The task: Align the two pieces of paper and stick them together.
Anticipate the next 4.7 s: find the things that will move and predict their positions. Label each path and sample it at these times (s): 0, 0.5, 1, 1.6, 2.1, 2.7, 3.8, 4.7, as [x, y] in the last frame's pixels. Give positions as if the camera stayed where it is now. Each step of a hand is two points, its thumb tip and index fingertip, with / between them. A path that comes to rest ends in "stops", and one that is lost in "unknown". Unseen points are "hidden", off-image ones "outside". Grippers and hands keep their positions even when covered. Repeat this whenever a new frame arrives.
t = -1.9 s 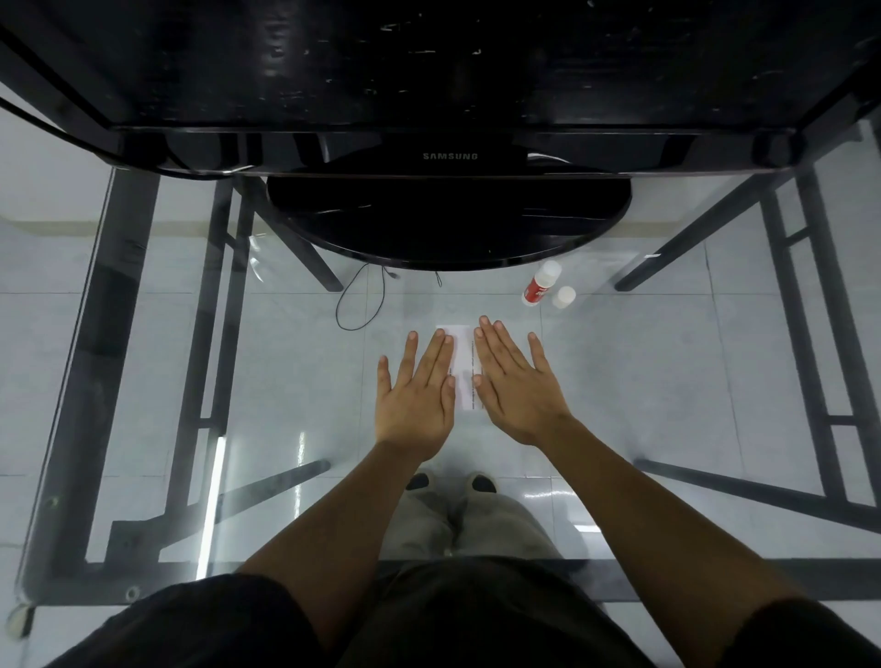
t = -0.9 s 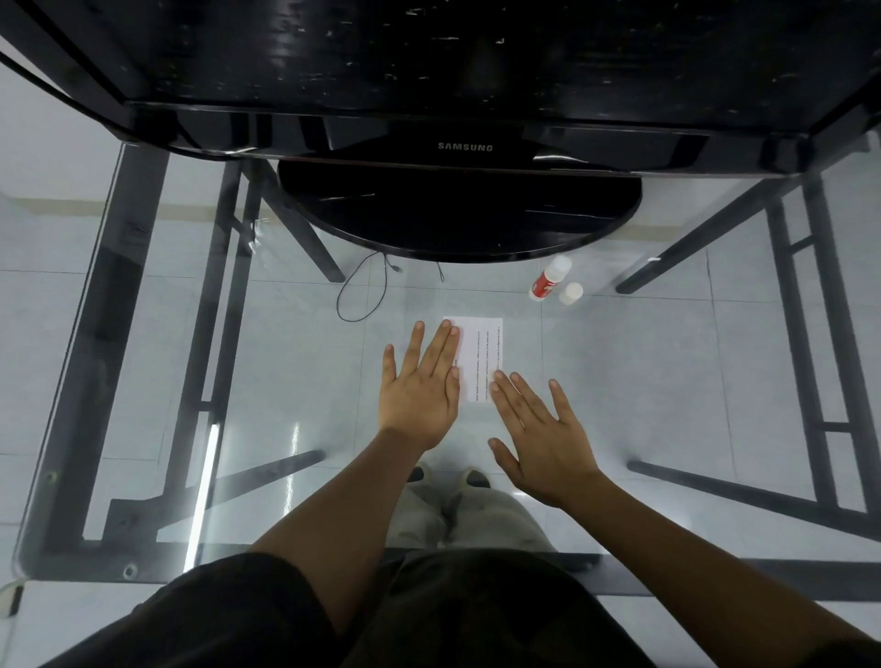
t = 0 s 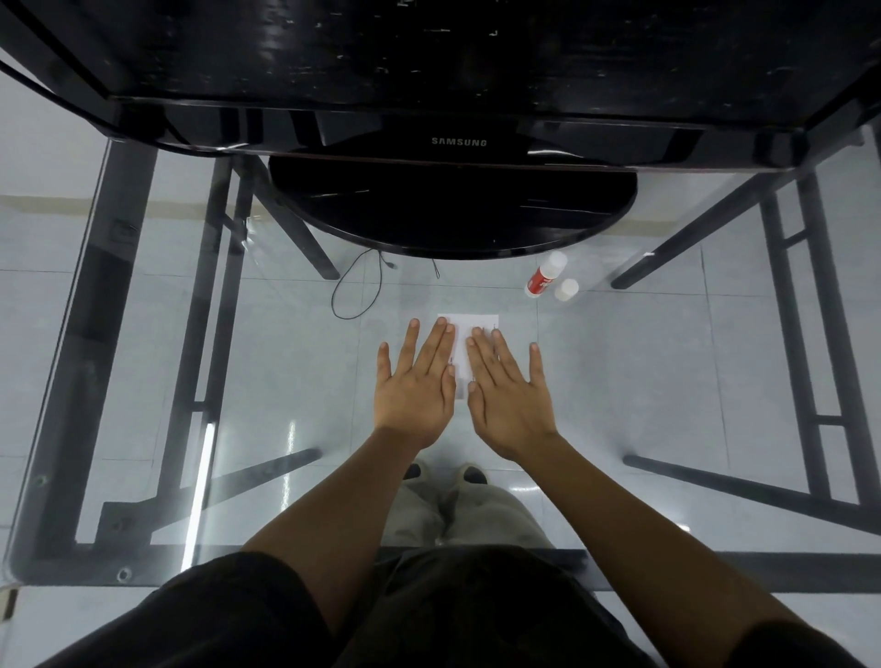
left hand: [449, 366]/[441, 321] [449, 365]/[439, 321] [449, 366]/[440, 321] [450, 367]/[440, 322] [452, 367]/[441, 321] [452, 366]/[442, 322] [470, 399]/[466, 347] [452, 379]/[442, 324]
right hand: [468, 383]/[477, 334] [469, 362]/[481, 315] [468, 364]/[478, 318] [481, 347]/[493, 304] [492, 396]/[489, 376] [483, 389]/[496, 313] [479, 389]/[487, 322] [481, 391]/[489, 324]

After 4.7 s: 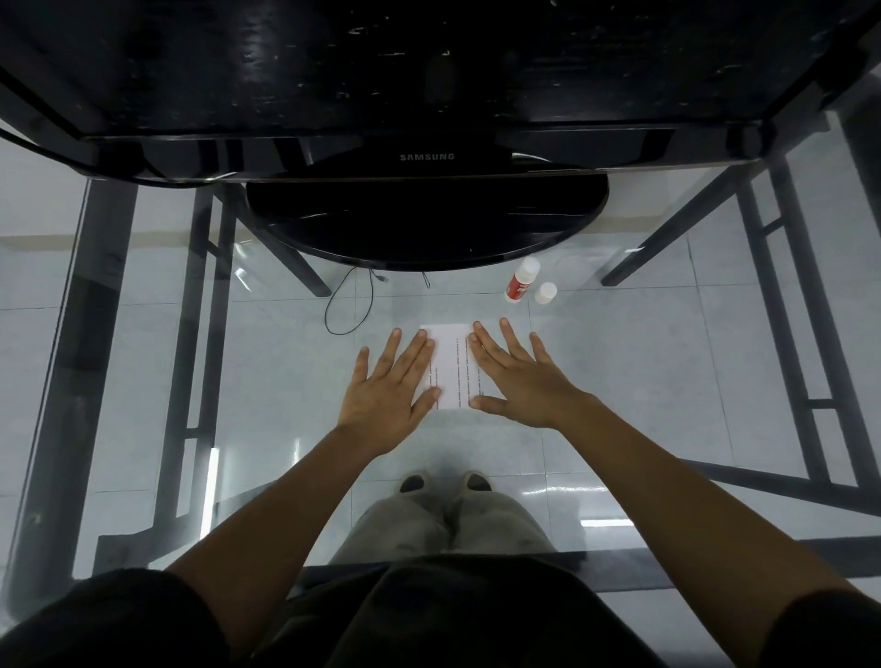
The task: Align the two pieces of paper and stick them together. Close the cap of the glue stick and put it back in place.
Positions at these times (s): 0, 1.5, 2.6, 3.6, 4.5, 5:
red and white glue stick: [522, 281] [500, 249] [496, 209] [496, 190] [501, 185] [495, 179]
left hand: [437, 389]/[425, 336] [510, 256]/[473, 217] [476, 266]/[469, 256] [435, 209]/[463, 214] [446, 214]/[480, 245] [442, 210]/[477, 260]
right hand: [468, 399]/[472, 332] [573, 285]/[587, 254] [510, 180]/[495, 172] [530, 148]/[513, 146] [535, 142]/[506, 143] [536, 130]/[508, 123]

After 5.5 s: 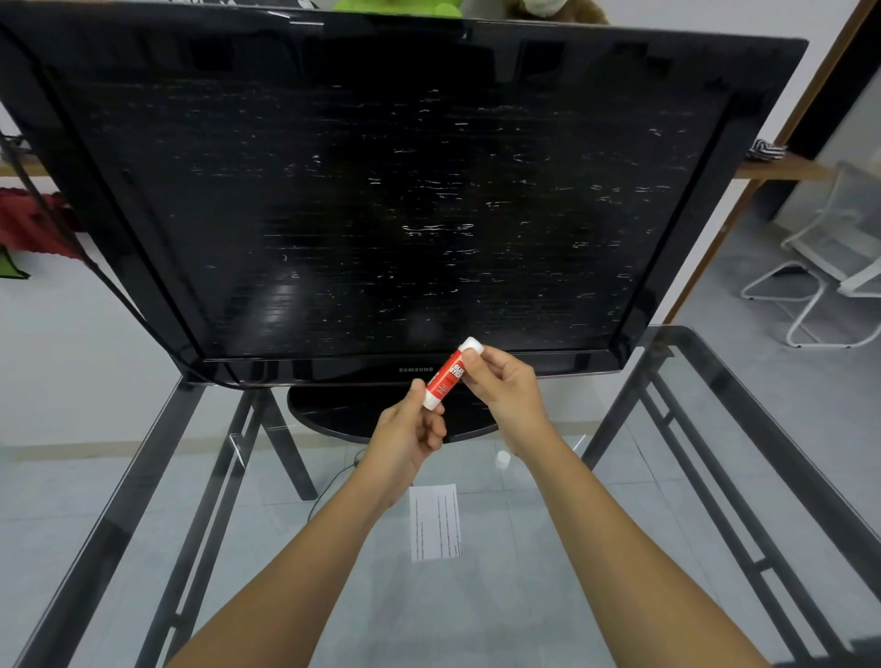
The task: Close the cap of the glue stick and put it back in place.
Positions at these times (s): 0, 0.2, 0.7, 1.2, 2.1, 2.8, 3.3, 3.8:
red and white glue stick: [450, 375] [446, 379] [446, 379] [434, 388] [439, 393] [446, 427] [476, 469] [479, 476]
white glue stick cap: [502, 460] [502, 460] [502, 460] [493, 434] [467, 367] [473, 407] [486, 454] [483, 461]
left hand: [423, 382]/[446, 410] [419, 389]/[429, 425] [442, 404]/[429, 379] [428, 410]/[417, 391] [432, 417]/[423, 392] [445, 450]/[440, 427] [400, 486]/[386, 457] [393, 510]/[374, 475]
right hand: [463, 355]/[456, 349] [459, 362]/[453, 355] [470, 364]/[462, 360] [502, 463]/[505, 437] [474, 372]/[467, 353] [465, 426]/[462, 414] [477, 470]/[477, 464] [477, 484]/[481, 467]

